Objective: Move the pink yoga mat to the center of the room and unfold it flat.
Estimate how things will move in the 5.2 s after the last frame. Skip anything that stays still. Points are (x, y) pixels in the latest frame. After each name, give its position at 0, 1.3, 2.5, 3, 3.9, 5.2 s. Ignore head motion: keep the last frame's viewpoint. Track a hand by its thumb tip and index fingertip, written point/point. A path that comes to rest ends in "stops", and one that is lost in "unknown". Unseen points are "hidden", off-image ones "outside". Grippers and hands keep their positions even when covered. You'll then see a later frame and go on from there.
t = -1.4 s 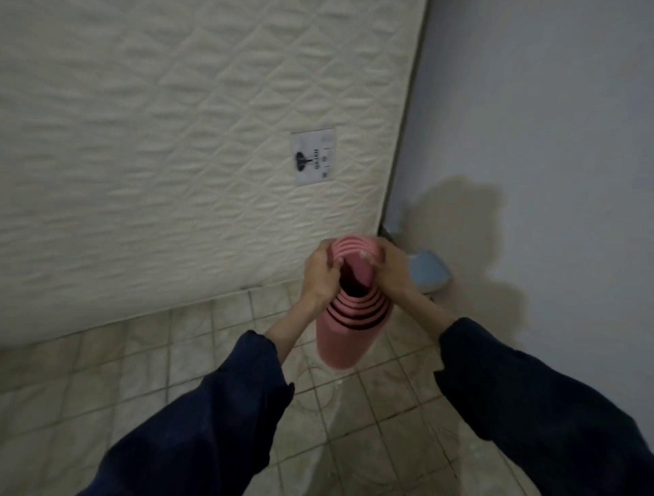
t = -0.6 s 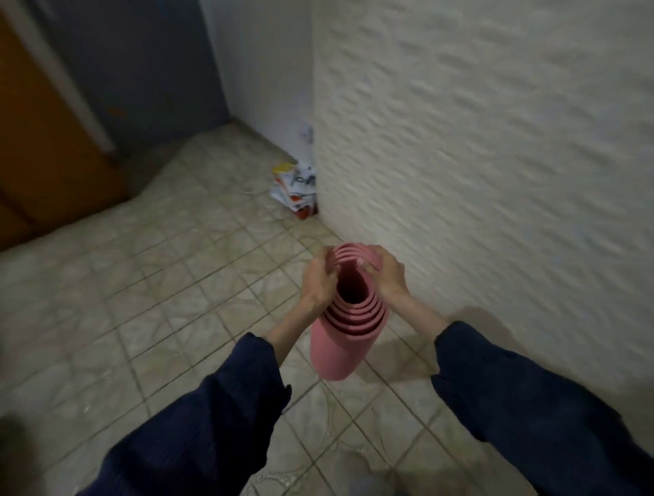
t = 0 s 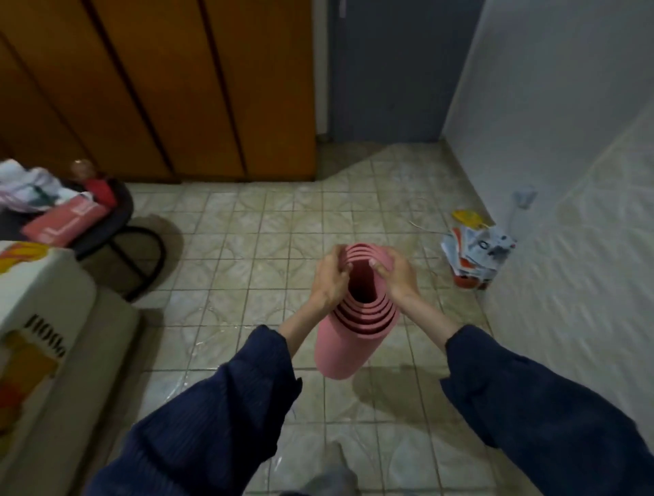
pink yoga mat: (356, 315) (198, 145) (187, 193) (195, 234) (250, 260) (241, 312)
left hand: (346, 265)/(346, 248) (171, 130)/(163, 127) (167, 193)/(154, 196) (179, 235)/(166, 237) (256, 268)/(237, 259) (277, 325)/(263, 314)
right hand: (369, 261)/(373, 251) (178, 119)/(175, 120) (159, 185)/(153, 191) (173, 225)/(166, 228) (253, 254)/(237, 252) (280, 313)/(261, 308)

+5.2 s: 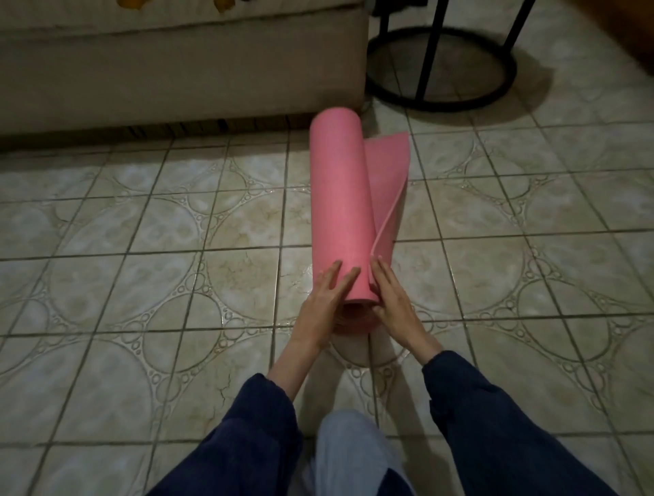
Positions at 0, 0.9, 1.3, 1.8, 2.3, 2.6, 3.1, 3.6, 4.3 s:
pink yoga mat: (347, 210) (342, 210) (340, 216) (330, 253) (297, 253) (273, 258) (220, 261) (237, 258) (270, 261)
left hand: (337, 304)/(355, 262) (333, 258)/(322, 238) (331, 260)/(308, 235) (297, 300)/(284, 274) (245, 294)/(234, 268) (201, 301)/(191, 276) (135, 304)/(118, 282) (167, 304)/(118, 272) (194, 304)/(157, 261)
right hand: (375, 309)/(372, 255) (343, 262)/(355, 240) (334, 263)/(361, 243) (307, 313)/(337, 277) (267, 301)/(279, 276) (212, 312)/(232, 282) (133, 320)/(146, 289) (213, 315)/(228, 288) (239, 321)/(257, 290)

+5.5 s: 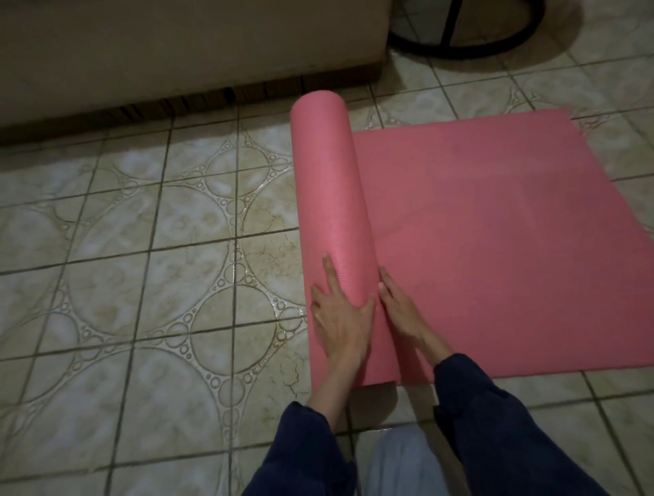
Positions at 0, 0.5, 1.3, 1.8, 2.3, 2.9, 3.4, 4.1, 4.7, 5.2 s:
pink yoga mat: (429, 240) (384, 249) (268, 264) (214, 268) (207, 264) (253, 261) (321, 256) (360, 252) (284, 267) (220, 276)
left hand: (374, 287)/(320, 252) (292, 296)/(275, 266) (159, 317)/(148, 294) (105, 318)/(91, 295) (118, 329)/(79, 296) (146, 329)/(96, 281) (238, 325)/(187, 279) (273, 318)/(222, 281) (170, 330)/(157, 302) (103, 332)/(87, 307)
right hand: (376, 284)/(378, 265) (313, 291)/(325, 263) (182, 312)/(200, 278) (129, 314)/(160, 277) (165, 308)/(183, 284) (214, 332)/(232, 295) (293, 327)/(307, 287) (303, 314)/(318, 291) (213, 309)/(229, 281) (138, 325)/(160, 293)

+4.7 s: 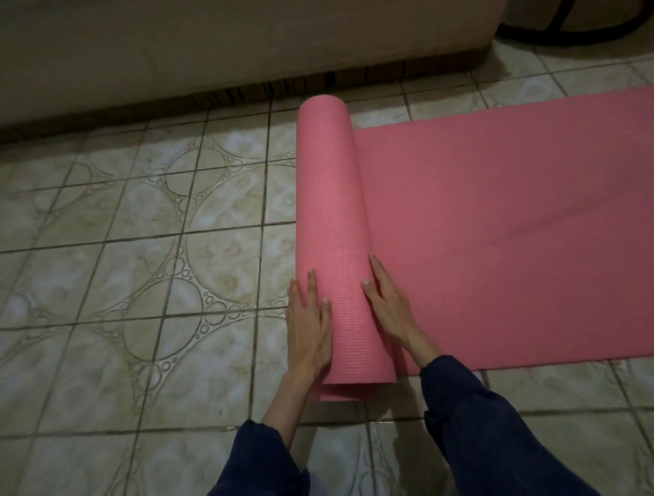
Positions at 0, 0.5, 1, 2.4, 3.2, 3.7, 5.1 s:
pink yoga mat: (445, 237) (340, 246) (245, 252) (321, 244) (388, 250) (292, 267) (239, 275)
left hand: (326, 294)/(309, 267) (257, 292)/(237, 269) (201, 296)/(180, 275) (296, 298)/(249, 259) (327, 294)/(276, 257) (228, 311)/(211, 292) (240, 363)/(236, 327)
right hand: (362, 278)/(370, 252) (287, 289)/(302, 260) (231, 290)/(247, 264) (322, 295)/(330, 269) (341, 296)/(340, 284) (241, 323)/(255, 297) (268, 348)/(264, 313)

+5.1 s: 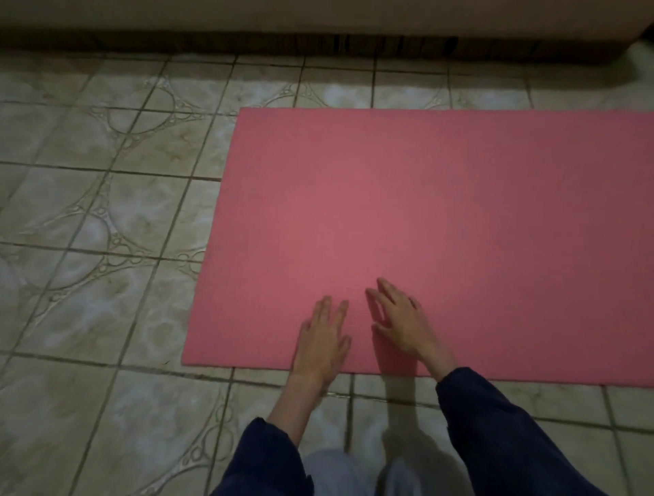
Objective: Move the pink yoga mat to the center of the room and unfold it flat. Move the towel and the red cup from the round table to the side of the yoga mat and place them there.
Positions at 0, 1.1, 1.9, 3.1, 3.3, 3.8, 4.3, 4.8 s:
pink yoga mat: (439, 237) (487, 237) (444, 241) (501, 243) stops
left hand: (347, 330)/(342, 292) (439, 364)/(449, 356) (362, 387)/(366, 380) (362, 374)/(365, 345) (378, 368)/(373, 327) (390, 362)/(385, 322) (542, 371)/(527, 332) outside
right hand: (373, 320)/(369, 283) (511, 383)/(489, 368) (409, 387)/(402, 369) (413, 373)/(415, 341) (414, 361)/(431, 322) (438, 363)/(448, 327) (594, 384)/(595, 340) outside

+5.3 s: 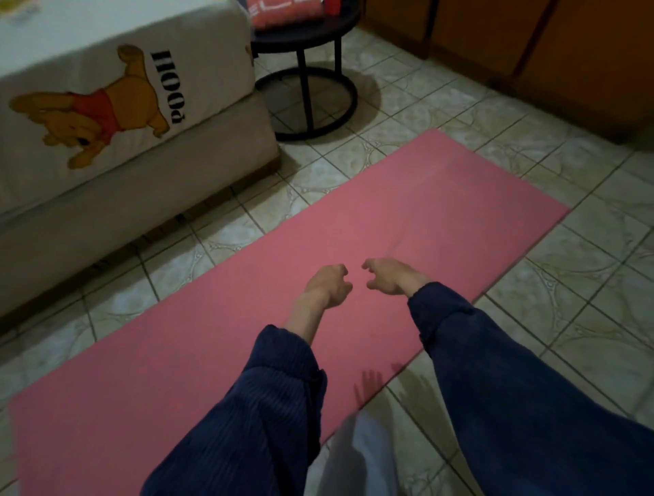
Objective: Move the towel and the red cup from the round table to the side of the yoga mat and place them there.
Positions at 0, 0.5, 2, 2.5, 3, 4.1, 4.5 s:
folded orange towel: (286, 11) (286, 11) (286, 11) (286, 11) (286, 11) (305, 24) (313, 17)
red plastic cup: (332, 6) (332, 6) (332, 6) (332, 6) (331, 2) (341, 2) outside
left hand: (346, 282)/(342, 269) (321, 186)/(316, 183) outside outside outside (285, 2)/(261, 10) outside/(284, 15)
right hand: (369, 282)/(364, 262) (359, 182)/(354, 168) outside outside outside outside outside

